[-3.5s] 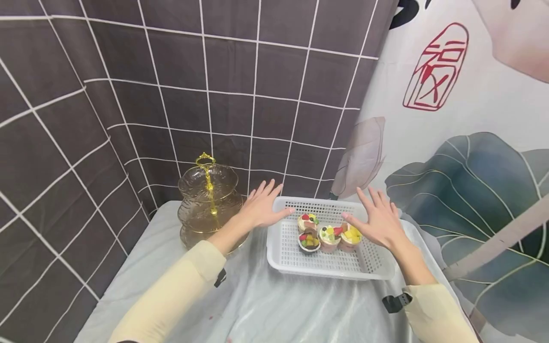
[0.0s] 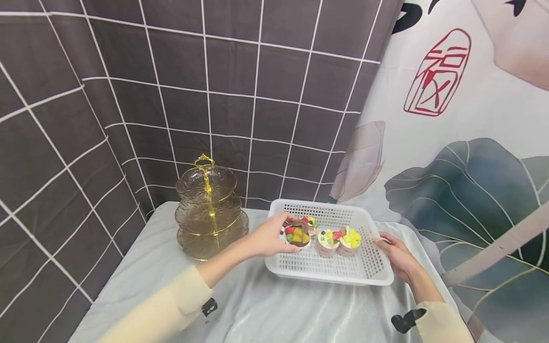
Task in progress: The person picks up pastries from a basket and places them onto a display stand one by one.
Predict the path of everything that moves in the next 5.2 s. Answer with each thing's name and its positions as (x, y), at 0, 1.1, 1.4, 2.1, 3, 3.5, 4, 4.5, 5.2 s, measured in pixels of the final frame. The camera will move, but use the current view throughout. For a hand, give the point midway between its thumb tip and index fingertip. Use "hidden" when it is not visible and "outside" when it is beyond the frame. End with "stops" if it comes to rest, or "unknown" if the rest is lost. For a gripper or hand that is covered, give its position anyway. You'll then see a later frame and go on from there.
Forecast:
chocolate cupcake with mixed fruit: (296, 237) (213, 188) (200, 183) (191, 184) stops
left hand: (302, 236) (215, 188) (200, 183) (191, 183) (205, 180) (252, 189) (283, 208) (298, 218) (313, 222)

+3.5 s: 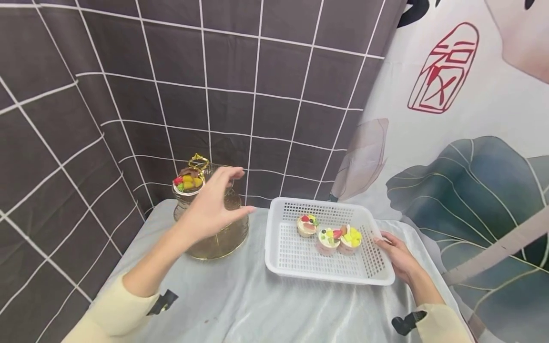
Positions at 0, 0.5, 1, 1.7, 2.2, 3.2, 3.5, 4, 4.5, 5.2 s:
tan cream cupcake with strawberry and wafer: (307, 225) (307, 225) (307, 225) (306, 223) (306, 222) (309, 226) (307, 221) (303, 205) (282, 188) (246, 182)
left hand: (251, 190) (284, 207) (298, 217) (314, 221) (310, 223) (312, 227) (311, 222) (308, 204) (284, 187) (247, 182)

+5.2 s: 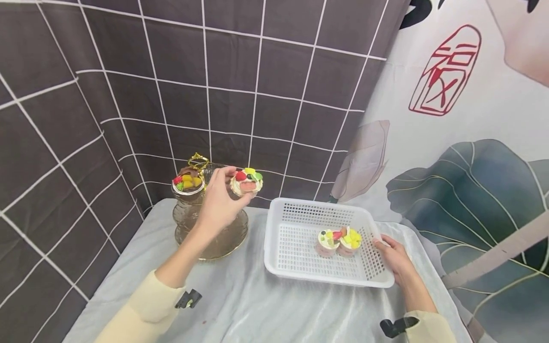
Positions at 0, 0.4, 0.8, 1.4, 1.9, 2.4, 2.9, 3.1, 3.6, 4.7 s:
tan cream cupcake with strawberry and wafer: (246, 182) (229, 179) (221, 175) (219, 175) (220, 179) (222, 179) (222, 179) (222, 178) (225, 178) (218, 182)
left hand: (247, 182) (228, 177) (219, 174) (219, 173) (220, 176) (223, 176) (224, 177) (223, 174) (226, 175) (231, 181)

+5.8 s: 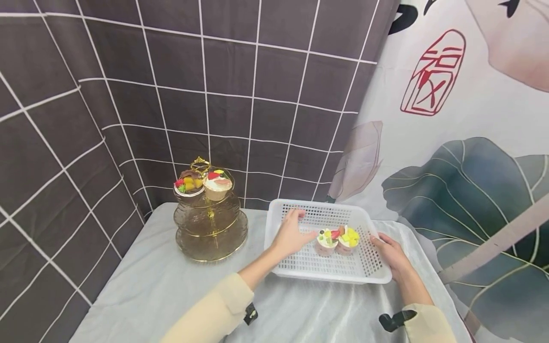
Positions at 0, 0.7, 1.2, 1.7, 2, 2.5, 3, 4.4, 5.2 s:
pink cream cupcake with strawberry and green fruit: (327, 241) (328, 240) (328, 240) (329, 238) (329, 239) (320, 217) (305, 202) (225, 227) (190, 228)
left hand: (315, 224) (330, 237) (331, 241) (331, 240) (331, 241) (323, 219) (308, 203) (227, 228) (192, 227)

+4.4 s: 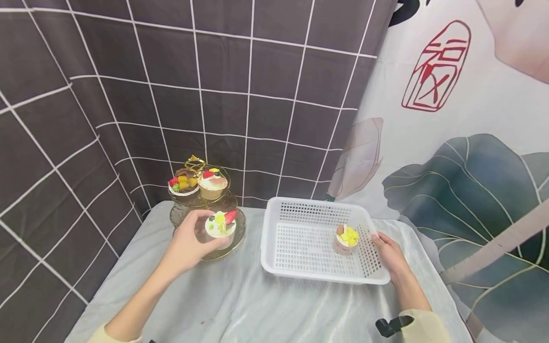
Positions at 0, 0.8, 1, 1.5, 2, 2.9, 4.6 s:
pink cream cupcake with strawberry and green fruit: (220, 227) (185, 228) (179, 227) (179, 222) (183, 214) (186, 211) (187, 216)
left hand: (222, 228) (187, 227) (179, 227) (178, 223) (183, 210) (186, 211) (256, 231)

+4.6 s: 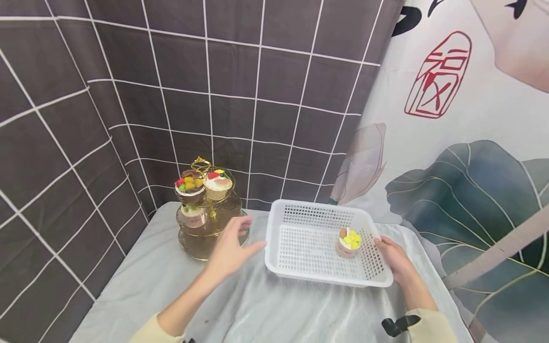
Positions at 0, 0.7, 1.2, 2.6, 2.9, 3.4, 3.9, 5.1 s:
pink cupcake with yellow fruit: (348, 242) (348, 242) (348, 242) (350, 240) (350, 241) (350, 242) (349, 233) (269, 215)
left hand: (261, 231) (319, 239) (348, 237) (354, 241) (354, 246) (354, 248) (354, 239) (270, 218)
right hand: (381, 238) (385, 254) (389, 258) (386, 252) stops

